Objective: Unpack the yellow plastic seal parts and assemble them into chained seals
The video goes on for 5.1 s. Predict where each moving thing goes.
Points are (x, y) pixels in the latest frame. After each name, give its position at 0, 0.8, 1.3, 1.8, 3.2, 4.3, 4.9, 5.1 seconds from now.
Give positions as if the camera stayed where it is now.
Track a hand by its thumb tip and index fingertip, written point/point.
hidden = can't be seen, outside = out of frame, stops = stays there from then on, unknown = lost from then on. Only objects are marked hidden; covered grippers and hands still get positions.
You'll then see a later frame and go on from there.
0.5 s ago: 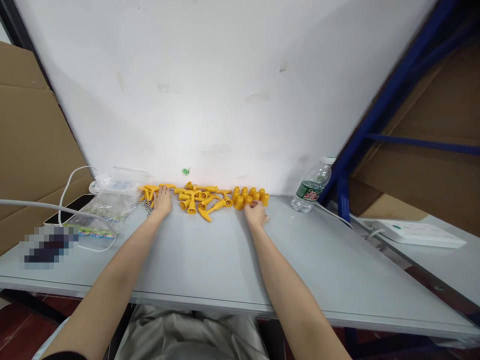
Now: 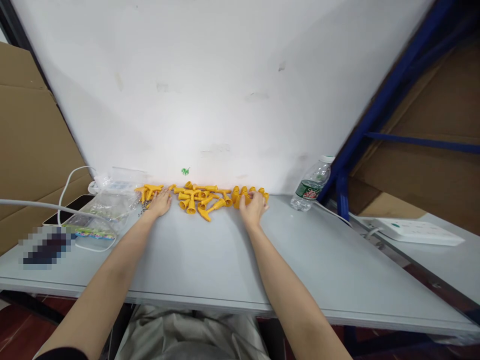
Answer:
yellow T-shaped handle with metal spiral: hidden hidden hidden hidden (188, 201) (191, 204) (173, 193) (169, 195)
yellow plastic cone sleeve: hidden hidden hidden hidden (201, 199) (205, 203) (270, 199) (264, 200)
left hand: (170, 198)/(172, 190) (168, 198)/(163, 187) (168, 195)/(165, 186) (174, 199)/(176, 200) (189, 202)/(190, 196) (195, 208)/(195, 203) (178, 196)/(177, 196) (171, 196)/(172, 193)
right hand: (243, 197)/(246, 194) (227, 205)/(226, 202) (229, 204)/(226, 200) (229, 203)/(226, 199) (206, 205)/(203, 197) (213, 201)/(208, 202) (266, 199)/(270, 199) (261, 204)/(261, 202)

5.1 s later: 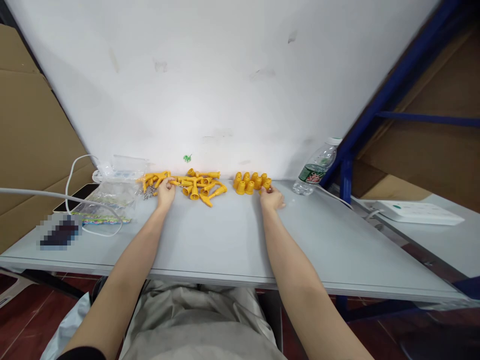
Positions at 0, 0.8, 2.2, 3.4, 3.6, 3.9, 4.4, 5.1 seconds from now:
yellow T-shaped handle with metal spiral: hidden hidden (181, 174) (193, 181) (193, 183) (195, 190) stops
yellow plastic cone sleeve: hidden hidden (186, 162) (208, 185) (208, 187) (210, 186) stops
left hand: (174, 183)/(175, 180) (168, 186)/(168, 176) (187, 175)/(186, 183) (194, 185)/(198, 172) (193, 187)/(199, 178) (199, 193)/(203, 185) (196, 193)/(201, 186) (195, 192)/(199, 185)
right hand: (263, 189)/(264, 188) (263, 193)/(263, 189) (260, 180)/(261, 176) (210, 191)/(207, 182) (210, 190)/(208, 185) (217, 187)/(211, 186) (212, 189)/(209, 188) (217, 190)/(215, 186)

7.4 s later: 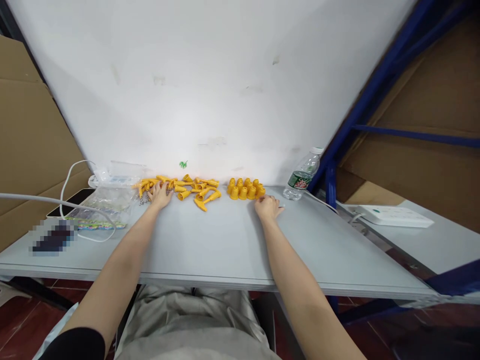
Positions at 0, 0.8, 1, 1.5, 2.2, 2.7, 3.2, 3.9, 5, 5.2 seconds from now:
yellow T-shaped handle with metal spiral: hidden hidden hidden hidden hidden (168, 184) (184, 187) (185, 196) (154, 185) (155, 185)
yellow plastic cone sleeve: hidden hidden hidden hidden hidden (174, 183) (194, 187) (200, 196) (222, 182) (238, 176)
left hand: (172, 190)/(169, 183) (176, 191)/(183, 187) (180, 194)/(187, 188) (179, 190)/(182, 184) (183, 190)/(187, 183) (175, 185)/(175, 179) (194, 183)/(197, 181) (200, 202)/(200, 186) (158, 190)/(162, 177) (158, 193)/(162, 179)
right hand: (261, 200)/(259, 199) (261, 197)/(259, 196) (262, 197)/(259, 195) (258, 191)/(255, 188) (206, 194)/(202, 195) (213, 193)/(207, 192) (205, 195)/(198, 194) (197, 193)/(194, 191) (218, 181)/(223, 181) (232, 175)/(238, 173)

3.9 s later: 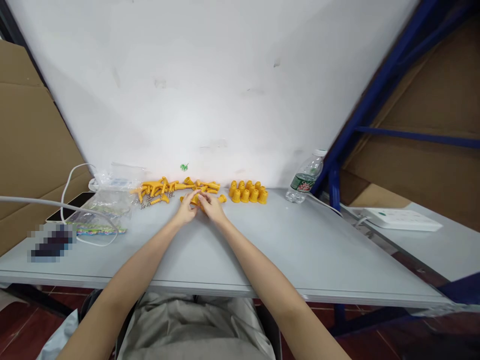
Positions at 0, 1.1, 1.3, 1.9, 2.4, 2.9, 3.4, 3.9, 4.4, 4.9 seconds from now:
yellow T-shaped handle with metal spiral: (186, 199) (155, 188) (156, 188) (158, 188) (157, 187) hidden hidden hidden hidden hidden
yellow plastic cone sleeve: (201, 199) (224, 185) (239, 179) (261, 208) (257, 199) (261, 203) stops
yellow T-shaped handle with metal spiral: (203, 208) (203, 208) (203, 208) (203, 208) (203, 208) (203, 208) (199, 206) (193, 203) stops
yellow plastic cone sleeve: (217, 200) (217, 200) (217, 200) (217, 200) (217, 200) (214, 203) (209, 201) (203, 200) stops
left hand: (201, 205)/(201, 189) (159, 193)/(162, 180) (159, 196)/(163, 182) (161, 195)/(167, 184) (160, 193)/(167, 187) (168, 189)/(173, 183) (202, 209)/(202, 199) (194, 205)/(197, 196) (195, 206)/(196, 200) (193, 203)/(196, 195)
right hand: (198, 196)/(195, 194) (219, 184)/(224, 184) (234, 178)/(240, 176) (259, 204)/(263, 199) (250, 194)/(249, 191) (222, 204)/(211, 200) (212, 202)/(207, 202) (210, 201)/(206, 201) (211, 199)/(208, 202) (210, 200)/(204, 197)

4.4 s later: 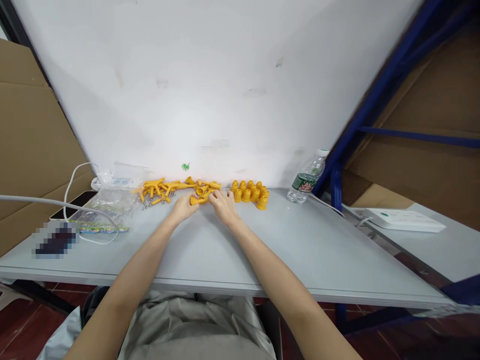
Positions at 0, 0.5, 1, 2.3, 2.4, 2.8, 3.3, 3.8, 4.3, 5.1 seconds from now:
yellow T-shaped handle with metal spiral: (193, 200) (194, 201) (194, 205) (170, 187) (170, 184) (169, 183) (164, 176) hidden hidden hidden
yellow plastic cone sleeve: (205, 200) (207, 198) (222, 195) (242, 200) stops
left hand: (196, 205)/(198, 200) (194, 202)/(197, 195) (200, 204)/(197, 205) (185, 191)/(173, 180) (180, 187)/(173, 180) (170, 187)/(174, 184) (173, 187)/(170, 179) (173, 192)/(171, 186) (178, 191)/(179, 186) (195, 187)/(196, 174)
right hand: (212, 198)/(209, 202) (211, 199)/(206, 197) (219, 194)/(216, 196) (238, 206)/(243, 201) (239, 208)/(246, 201) unknown

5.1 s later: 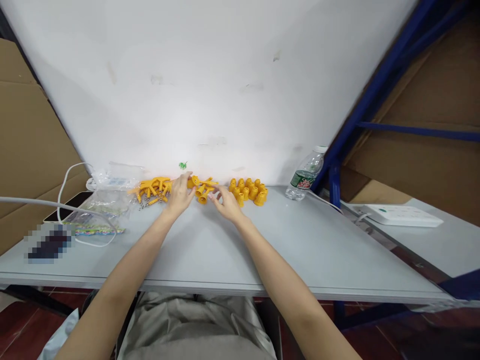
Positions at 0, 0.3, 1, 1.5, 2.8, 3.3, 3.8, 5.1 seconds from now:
yellow T-shaped handle with metal spiral: (182, 183) (179, 194) (186, 197) (184, 199) (171, 193) (170, 186) (162, 177) hidden
yellow plastic cone sleeve: (195, 181) (202, 196) (204, 195) (208, 196) (259, 187) (250, 200) (246, 194) hidden
left hand: (192, 187)/(193, 174) (199, 200)/(207, 192) (188, 200)/(188, 190) (187, 203)/(188, 195) (178, 190)/(176, 190) (182, 189)/(170, 178) (165, 192)/(168, 178) (185, 192)/(191, 190)
right hand: (209, 195)/(209, 189) (202, 198)/(204, 192) (206, 196)/(210, 193) (207, 199)/(206, 191) (254, 188)/(258, 188) (248, 197)/(249, 199) (242, 187)/(241, 187) (227, 195)/(224, 197)

